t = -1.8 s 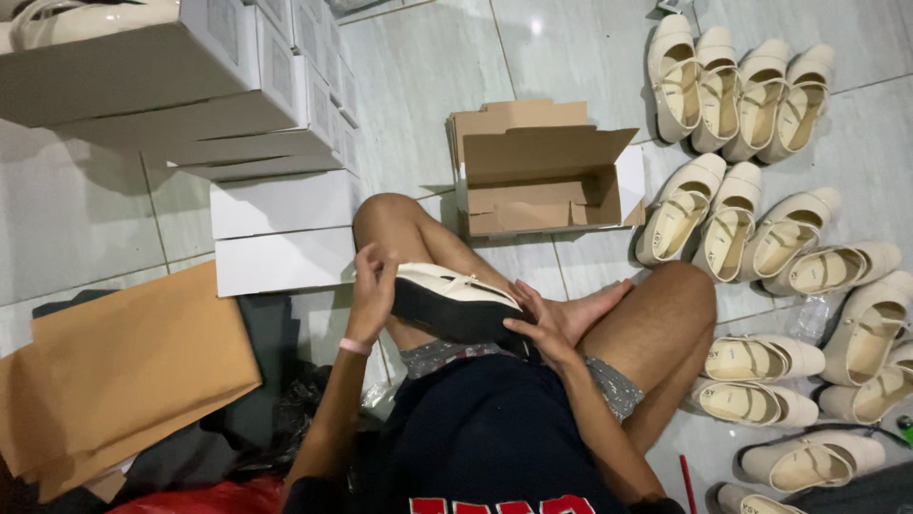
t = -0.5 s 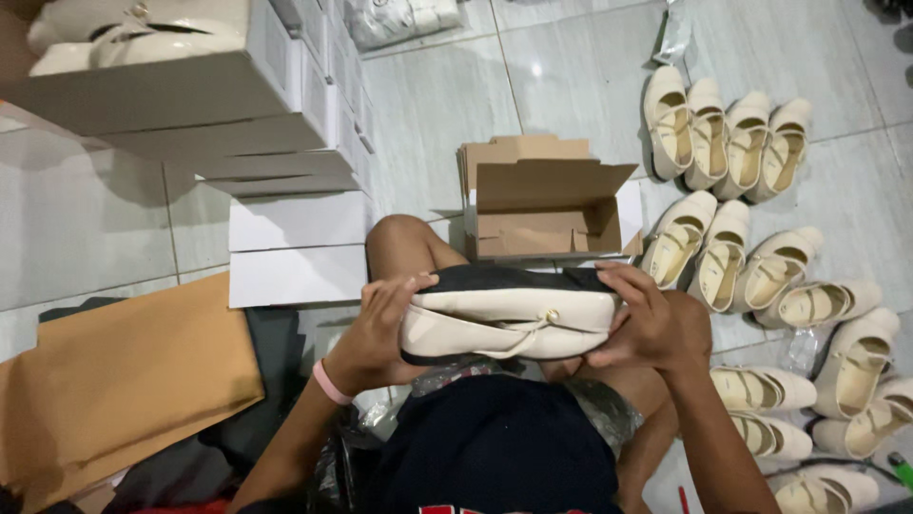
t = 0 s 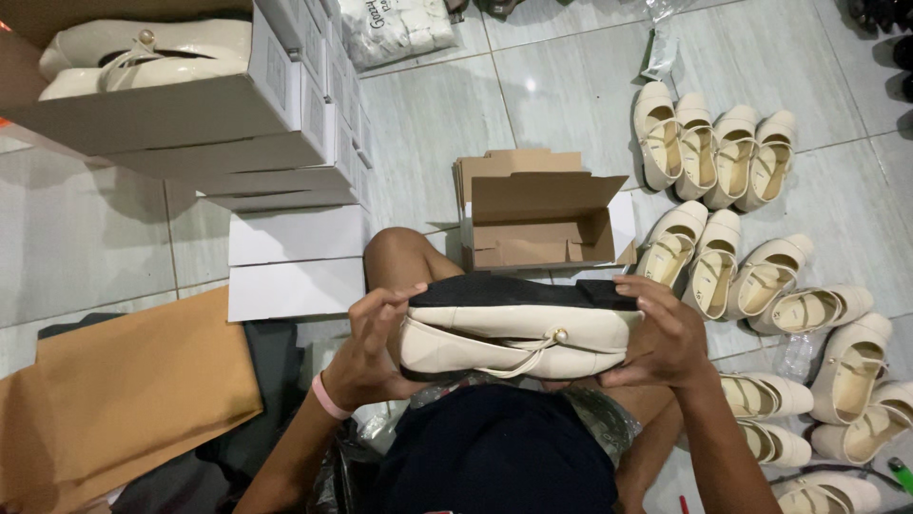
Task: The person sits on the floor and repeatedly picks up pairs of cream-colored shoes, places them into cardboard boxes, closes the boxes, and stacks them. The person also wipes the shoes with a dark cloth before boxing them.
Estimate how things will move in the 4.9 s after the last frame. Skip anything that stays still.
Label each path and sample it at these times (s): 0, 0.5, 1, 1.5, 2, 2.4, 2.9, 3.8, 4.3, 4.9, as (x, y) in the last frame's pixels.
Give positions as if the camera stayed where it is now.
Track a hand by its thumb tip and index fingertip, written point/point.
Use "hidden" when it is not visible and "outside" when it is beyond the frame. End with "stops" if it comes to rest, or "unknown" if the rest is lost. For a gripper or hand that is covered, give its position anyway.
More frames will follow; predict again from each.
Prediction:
pair of cream shoes: (514, 334) (523, 330) (504, 313) (490, 290) (499, 296) (501, 297) (558, 229) (539, 233) stops
white cardboard shoebox: (542, 228) (542, 228) (542, 228) (542, 228) (542, 228) (542, 228) (542, 228) (542, 228) (542, 228) (589, 134)
left hand: (454, 380)/(394, 302) (455, 379)/(388, 294) (450, 334)/(389, 224) (514, 195)/(479, 221) (519, 188)/(485, 224) (511, 195)/(485, 224) (491, 254)/(516, 181) (483, 256)/(492, 200) (479, 259)/(491, 212) (471, 247)/(455, 214)
right hand: (595, 382)/(640, 302) (605, 380)/(658, 292) (587, 342)/(579, 262) (576, 330)/(496, 341) (556, 342)/(485, 348) (548, 349)/(483, 350) (615, 270)/(631, 209) (595, 259)/(589, 200) (585, 264)/(580, 209) (584, 270)/(595, 221)

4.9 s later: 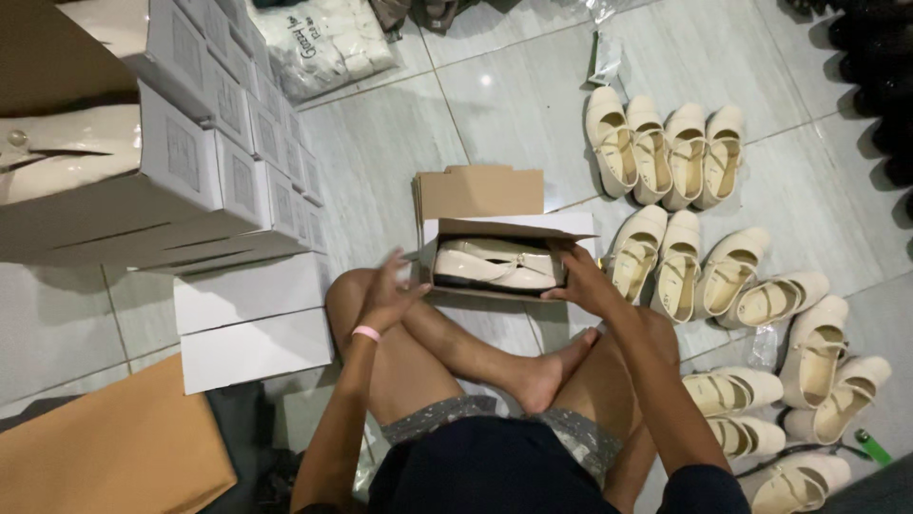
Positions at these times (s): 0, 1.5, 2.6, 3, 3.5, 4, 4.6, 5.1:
white cardboard shoebox: (499, 260) (505, 254) (499, 258) (506, 255) (504, 256) (506, 253) (506, 246) (484, 249)
left hand: (427, 289)/(407, 255) (457, 291)/(437, 242) (437, 285)/(411, 238) (469, 288)/(480, 282) (453, 286)/(475, 280) (456, 285)/(473, 280) (464, 286)/(479, 276) (440, 293)/(423, 281)
right hand: (545, 300)/(551, 248) (547, 280)/(566, 243) (515, 292)/(490, 269) (525, 293)/(497, 270) (526, 292)/(502, 270) (543, 289)/(505, 269) (538, 291)/(506, 269) (496, 290)/(494, 213)

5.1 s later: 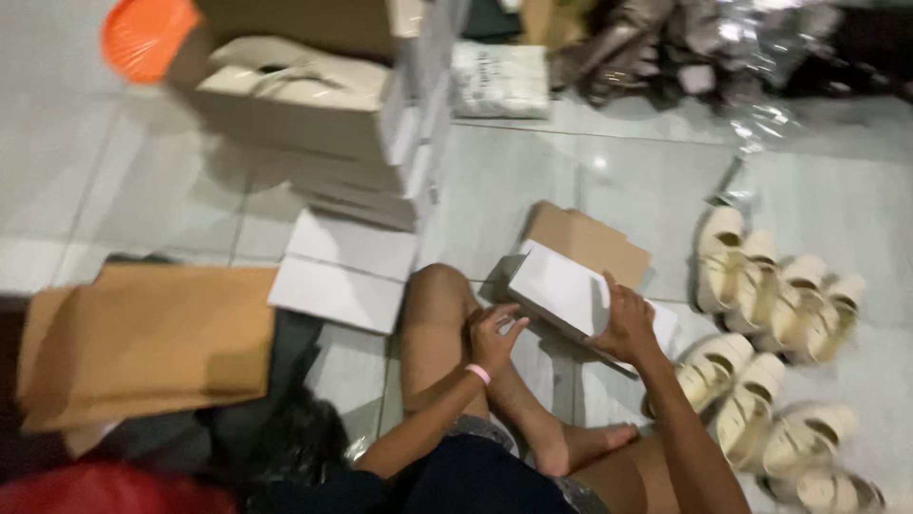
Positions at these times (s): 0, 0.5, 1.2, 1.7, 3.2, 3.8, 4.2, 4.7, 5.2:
white cardboard shoebox: (585, 303) (366, 265) (337, 250) stops
white cardboard shoebox: hidden (565, 312) (565, 312) (601, 311) (600, 318) (596, 317) (597, 304) (581, 309) (581, 309)
left hand: (526, 326)/(515, 309) (373, 301)/(337, 288) (351, 280)/(330, 281) (533, 316)/(558, 320) (561, 306)/(575, 309) (578, 313)/(570, 295) (554, 247)/(551, 238) (537, 250)/(534, 256) (501, 262)/(499, 262)
right hand: (581, 344)/(607, 275) (388, 331)/(386, 263) (405, 306)/(405, 273) (578, 411)/(584, 391) (641, 357)/(645, 338) (648, 335)/(671, 318) (643, 342)/(676, 336) (676, 324)/(715, 325) (739, 287)/(762, 288)

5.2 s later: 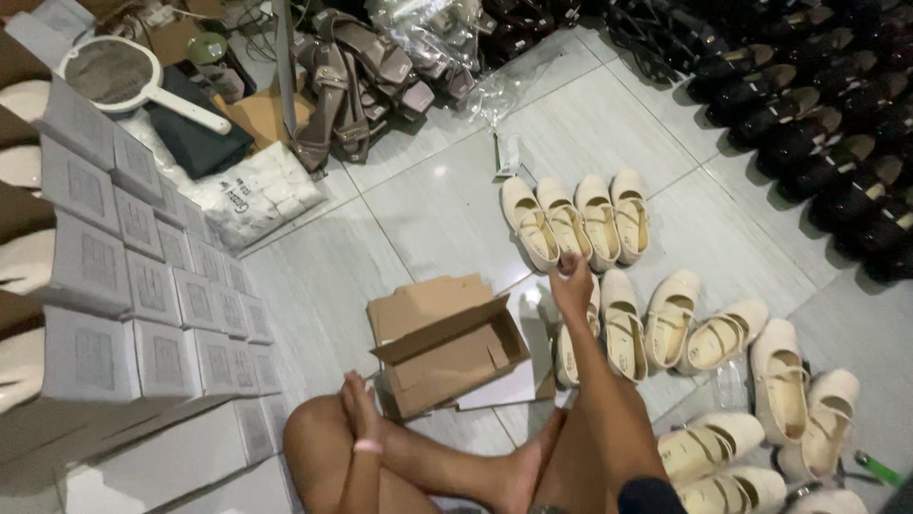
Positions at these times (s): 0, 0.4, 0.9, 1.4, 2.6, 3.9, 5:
pair of cream shoes: (548, 223) (558, 220) (494, 306) (393, 468) outside (437, 486) (403, 464)
left hand: (346, 370)/(351, 362) (345, 393)/(346, 385) outside/(288, 488) outside outside outside outside/(347, 473)
right hand: (549, 260)/(566, 248) (545, 196)/(578, 196) (516, 332)/(518, 323) outside/(395, 479) outside (487, 471)/(474, 473) (502, 473)/(451, 484)

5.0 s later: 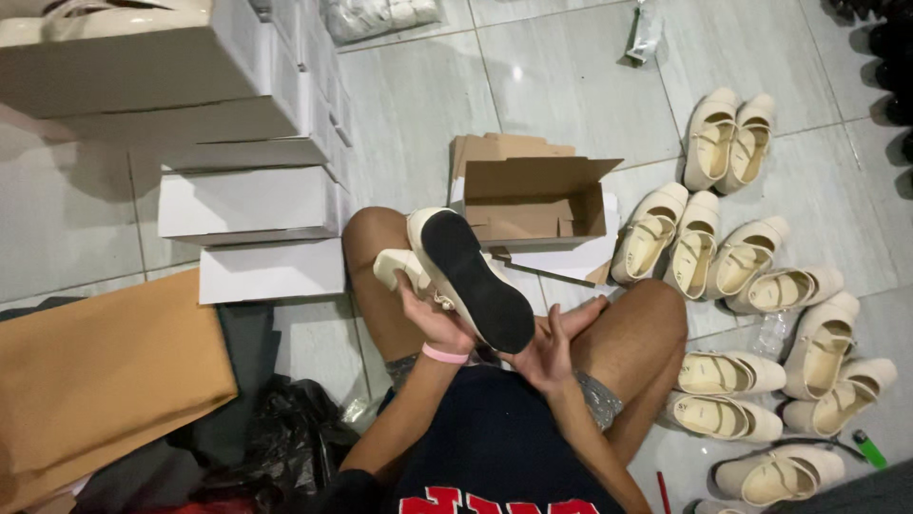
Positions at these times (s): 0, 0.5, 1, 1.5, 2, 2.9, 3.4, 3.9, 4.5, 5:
left hand: (397, 274)/(435, 247) (392, 280)/(428, 257) (398, 282)/(420, 257) (415, 274)/(428, 271) (452, 311)/(441, 287) (431, 293)/(436, 277) (447, 297)/(441, 275) (424, 297)/(421, 285) (429, 301)/(406, 248) (457, 310)/(439, 259)
right hand: (558, 306)/(505, 303) (552, 300)/(503, 295) (571, 286)/(539, 279) (555, 282)/(526, 278) (536, 293)/(507, 298) (538, 295)/(500, 293) (522, 311)/(509, 291) (509, 316)/(508, 293) stops

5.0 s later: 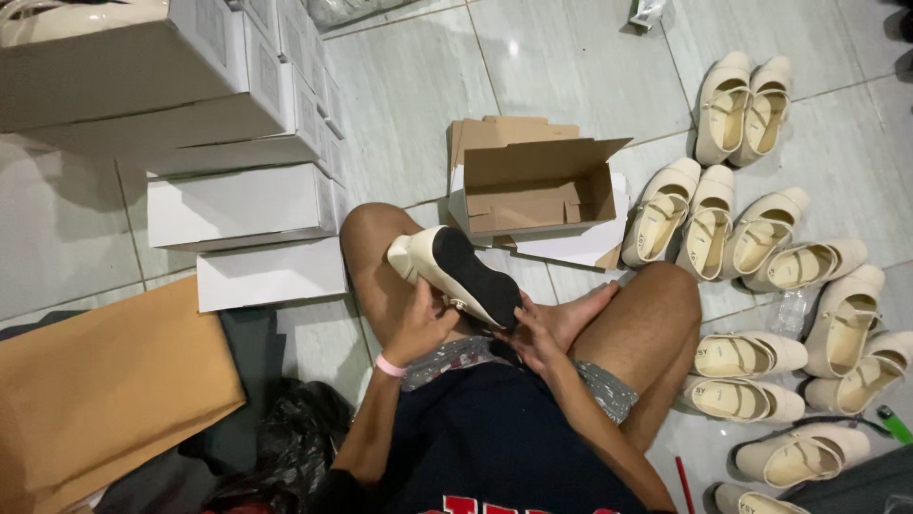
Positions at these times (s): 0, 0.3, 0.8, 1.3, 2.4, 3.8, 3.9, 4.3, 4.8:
pair of cream shoes: (456, 277) (458, 277) (457, 275) (460, 266) (459, 267) (456, 299) (458, 303) (453, 319) (468, 306)
left hand: (454, 309)/(433, 258) (459, 309)/(436, 260) (449, 305)/(446, 271) (447, 294)/(432, 262) (439, 286)/(440, 268) (384, 344)/(353, 248) (390, 346)/(388, 253) (416, 355)/(409, 277) (423, 341)/(403, 265)
right hand: (515, 308)/(512, 287) (516, 307)/(511, 286) (508, 316)/(506, 285) (540, 300)/(503, 289) (509, 314)/(507, 288) (509, 337)/(518, 276) (511, 339)/(516, 277) (511, 350)/(503, 289) (529, 333)/(526, 287)

